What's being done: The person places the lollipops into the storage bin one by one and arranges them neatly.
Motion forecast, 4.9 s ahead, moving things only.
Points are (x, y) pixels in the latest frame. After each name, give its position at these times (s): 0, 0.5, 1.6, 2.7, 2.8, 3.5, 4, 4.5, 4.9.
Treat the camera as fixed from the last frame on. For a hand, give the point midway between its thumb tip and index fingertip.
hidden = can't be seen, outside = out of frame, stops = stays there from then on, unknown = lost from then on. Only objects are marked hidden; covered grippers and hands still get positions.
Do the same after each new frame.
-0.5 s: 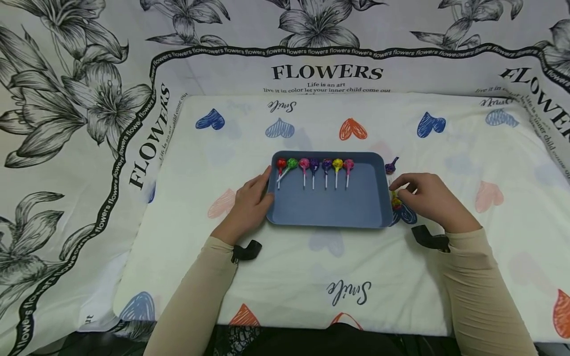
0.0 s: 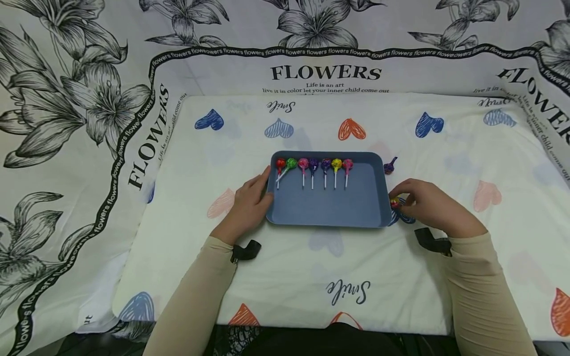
yellow lollipop: (395, 203) (394, 202) (385, 178) (361, 167) stops
right hand: (390, 204) (388, 204) (382, 179) (356, 166) (355, 166) (354, 168) (353, 168) (355, 167) (375, 150)

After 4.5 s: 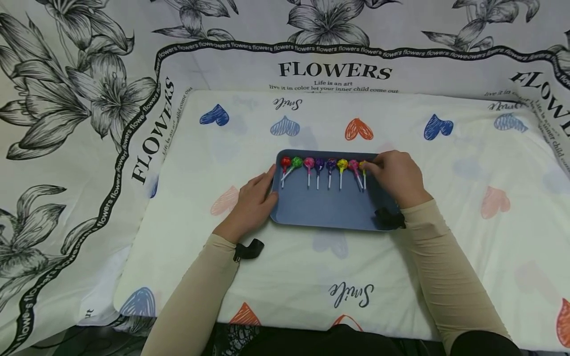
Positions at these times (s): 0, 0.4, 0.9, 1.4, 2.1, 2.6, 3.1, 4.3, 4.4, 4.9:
purple lollipop: (397, 169) (397, 169) (397, 169) (396, 170) (398, 172) (401, 169) (397, 161) (374, 171) stops
right hand: (363, 168) (384, 152) (392, 161) (393, 171) (393, 174) (397, 169) (395, 162) (372, 169) stops

